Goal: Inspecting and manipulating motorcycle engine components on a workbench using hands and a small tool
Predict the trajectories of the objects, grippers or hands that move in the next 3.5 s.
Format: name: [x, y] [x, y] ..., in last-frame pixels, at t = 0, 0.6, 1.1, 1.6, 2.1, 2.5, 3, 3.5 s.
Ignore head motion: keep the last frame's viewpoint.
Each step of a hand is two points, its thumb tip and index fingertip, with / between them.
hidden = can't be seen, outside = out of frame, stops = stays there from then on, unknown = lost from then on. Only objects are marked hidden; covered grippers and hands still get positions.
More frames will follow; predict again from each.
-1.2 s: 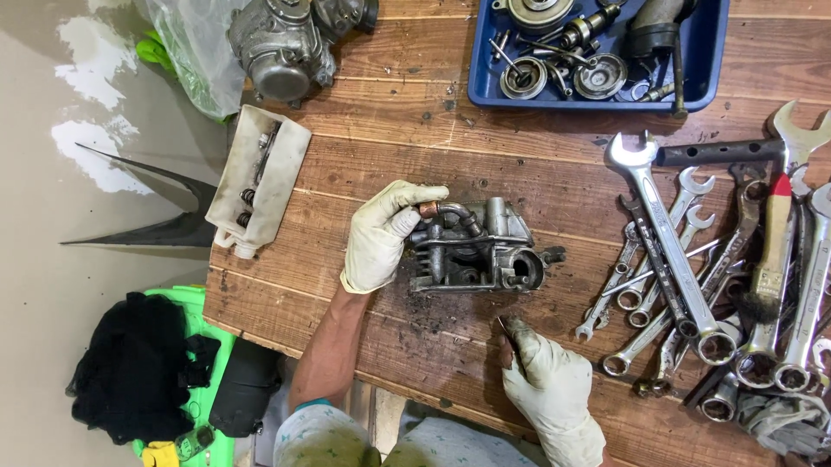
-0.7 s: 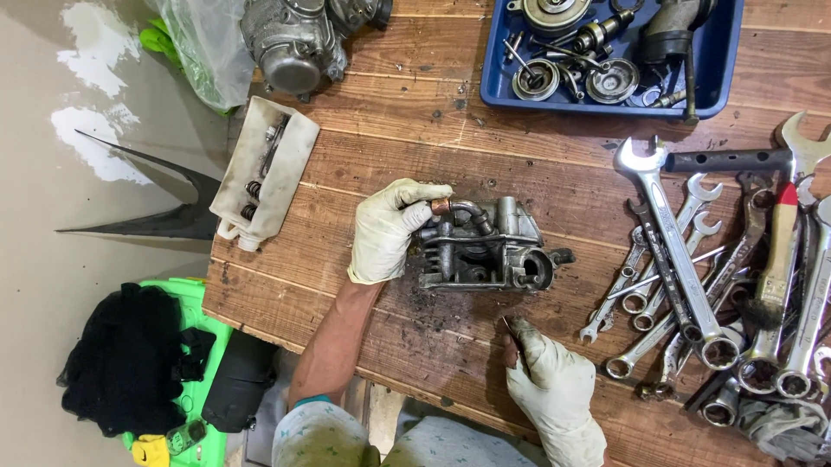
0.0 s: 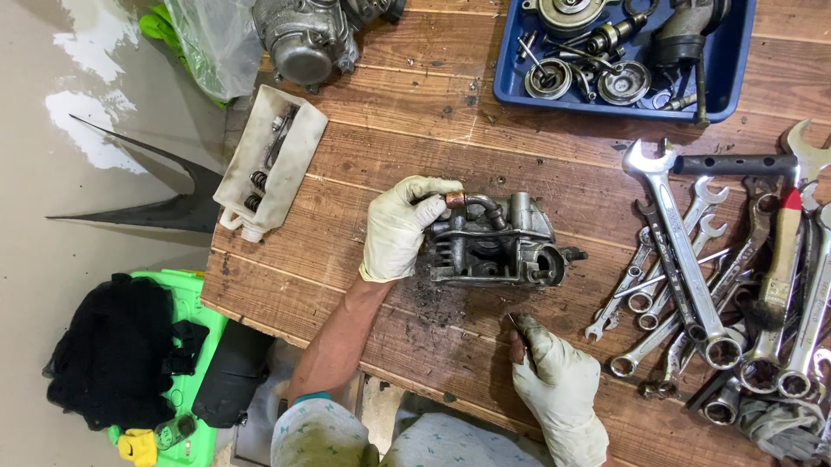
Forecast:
grey metal cylinder head with curved pipe: [493, 245] [493, 246] [493, 243] [488, 245] [494, 247] [504, 275] [506, 292] [514, 295]
small thin metal scraper tool: [521, 333] [519, 333] [534, 344] hidden hidden hidden hidden hidden
left hand: [448, 199]/[451, 185] [449, 200]/[465, 184] [478, 251]/[460, 179] [461, 217]/[460, 181] [466, 225]/[463, 182] [471, 228]/[473, 227] [469, 256]/[470, 253] [486, 277]/[472, 264]
right hand: [520, 337]/[518, 313] [522, 338]/[518, 310] [540, 352]/[546, 361] [591, 312]/[586, 290] [537, 250]/[566, 205] [552, 284]/[577, 261] [559, 288]/[570, 271] [561, 277]/[561, 258]

